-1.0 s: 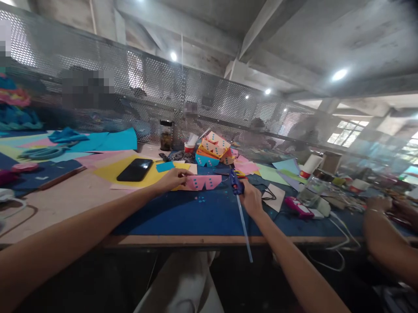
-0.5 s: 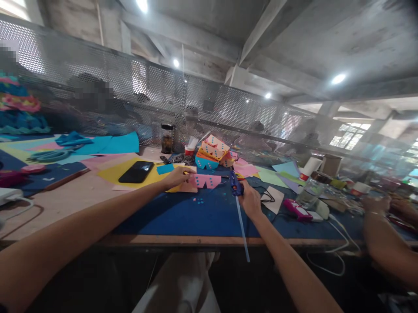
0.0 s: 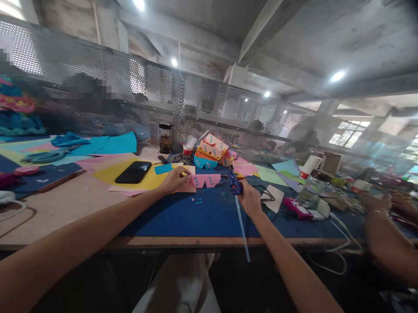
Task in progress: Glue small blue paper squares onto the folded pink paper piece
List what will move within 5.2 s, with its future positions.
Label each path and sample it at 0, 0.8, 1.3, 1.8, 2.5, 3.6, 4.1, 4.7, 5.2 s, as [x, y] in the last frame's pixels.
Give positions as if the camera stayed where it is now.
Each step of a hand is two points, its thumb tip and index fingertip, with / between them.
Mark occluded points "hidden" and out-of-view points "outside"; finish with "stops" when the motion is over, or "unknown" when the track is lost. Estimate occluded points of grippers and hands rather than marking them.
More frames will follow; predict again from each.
folded pink paper with blue squares: [203, 181] [199, 172] [198, 170] [198, 170] [198, 171] [198, 171] [197, 171] [198, 168] [204, 171]
blue hot glue gun: [234, 183] [235, 182] [235, 184] [237, 181] [250, 174] [252, 172] [251, 172] [240, 193] [234, 191]
left hand: [191, 176]/[191, 175] [186, 171]/[186, 172] [184, 169]/[184, 169] [184, 170]/[185, 169] [185, 170]/[185, 170] [184, 171]/[184, 170] [184, 170]/[184, 170] [183, 168]/[184, 167] [187, 169]/[189, 168]
right hand: [241, 192]/[238, 183] [238, 188]/[240, 183] [237, 193]/[240, 186] [239, 189]/[240, 180] [247, 179]/[246, 183] [247, 186]/[247, 175] [247, 183]/[244, 177] [248, 201]/[242, 190] [232, 176]/[231, 170]

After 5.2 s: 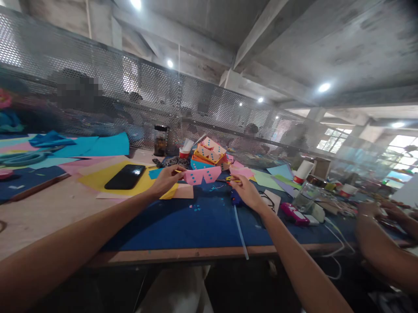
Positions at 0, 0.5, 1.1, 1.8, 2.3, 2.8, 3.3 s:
folded pink paper with blue squares: [202, 176] [205, 178] [206, 166] [193, 164] [195, 163] [198, 162] [208, 157]
left hand: [185, 174]/[187, 172] [188, 175]/[189, 174] [190, 177]/[192, 175] [197, 182]/[200, 183] [199, 184]/[202, 184] [197, 186]/[201, 185] [198, 185]/[199, 186]
right hand: [232, 182]/[230, 175] [221, 172]/[221, 169] [223, 164]/[225, 161] [211, 163]/[213, 161] [214, 162]/[215, 160] [216, 162]/[217, 160] [225, 159]/[226, 156]

